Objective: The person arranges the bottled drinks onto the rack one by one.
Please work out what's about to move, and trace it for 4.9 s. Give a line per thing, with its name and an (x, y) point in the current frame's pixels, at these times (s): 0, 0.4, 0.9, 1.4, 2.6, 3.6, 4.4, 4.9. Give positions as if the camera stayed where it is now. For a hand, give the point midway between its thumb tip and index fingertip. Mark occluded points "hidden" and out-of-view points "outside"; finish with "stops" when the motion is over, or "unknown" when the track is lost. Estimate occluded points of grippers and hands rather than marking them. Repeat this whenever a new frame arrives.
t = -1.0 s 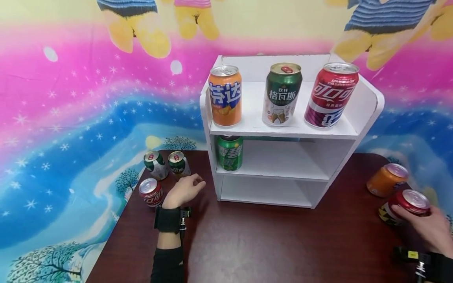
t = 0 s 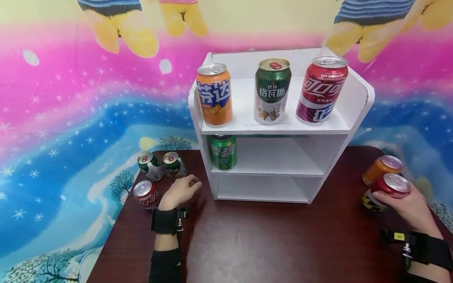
red Coca-Cola can with yellow and black print: (385, 193) (378, 188) (373, 191) (366, 194) (309, 171) (299, 160) (297, 155) (294, 154)
right hand: (388, 183) (382, 178) (374, 184) (365, 186) (311, 162) (300, 150) (295, 149) (290, 153)

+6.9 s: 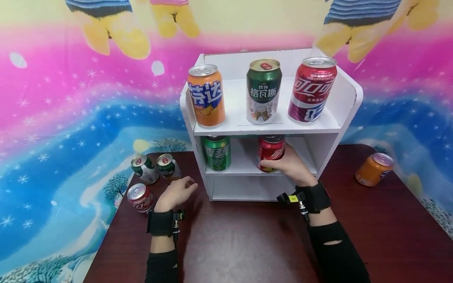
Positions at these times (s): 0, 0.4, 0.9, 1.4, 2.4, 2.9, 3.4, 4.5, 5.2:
red Coca-Cola can with yellow and black print: (270, 153) (267, 152) (263, 152) (262, 152) (261, 150) stops

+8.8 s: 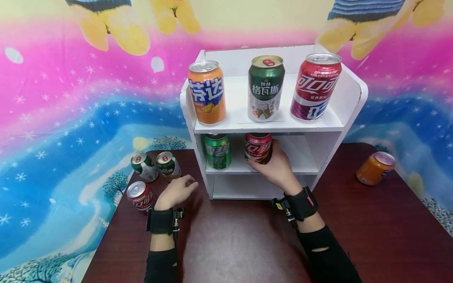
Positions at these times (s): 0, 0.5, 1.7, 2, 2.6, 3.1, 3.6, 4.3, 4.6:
left hand: (198, 184) (198, 184) (196, 184) (196, 185) (170, 208) (140, 204) (142, 185) stops
right hand: (260, 150) (259, 150) (293, 190) (306, 198) (328, 207) (332, 204) (336, 193) (333, 188) (334, 188)

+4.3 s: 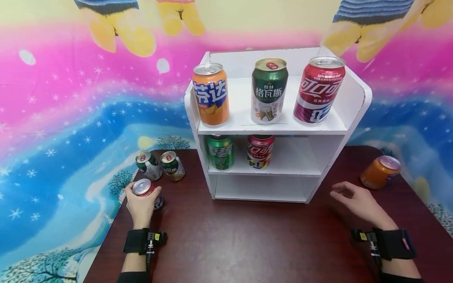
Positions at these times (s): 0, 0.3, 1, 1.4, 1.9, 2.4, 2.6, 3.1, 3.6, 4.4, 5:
red Coca-Cola can with purple and blue print: (149, 194) (149, 194) (151, 192) (158, 191) (167, 193) (187, 198) (203, 196) (238, 186) (282, 182) (299, 162) (300, 155)
left hand: (148, 184) (148, 185) (152, 183) (160, 180) (172, 182) (194, 185) (210, 182) (249, 175) (295, 174) (311, 150) (312, 143)

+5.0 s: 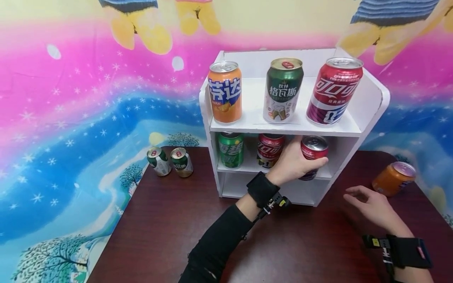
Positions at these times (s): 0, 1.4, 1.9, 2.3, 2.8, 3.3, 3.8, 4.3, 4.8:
left hand: (324, 144) (319, 144) (317, 147) (316, 149) (316, 148) (314, 149) stops

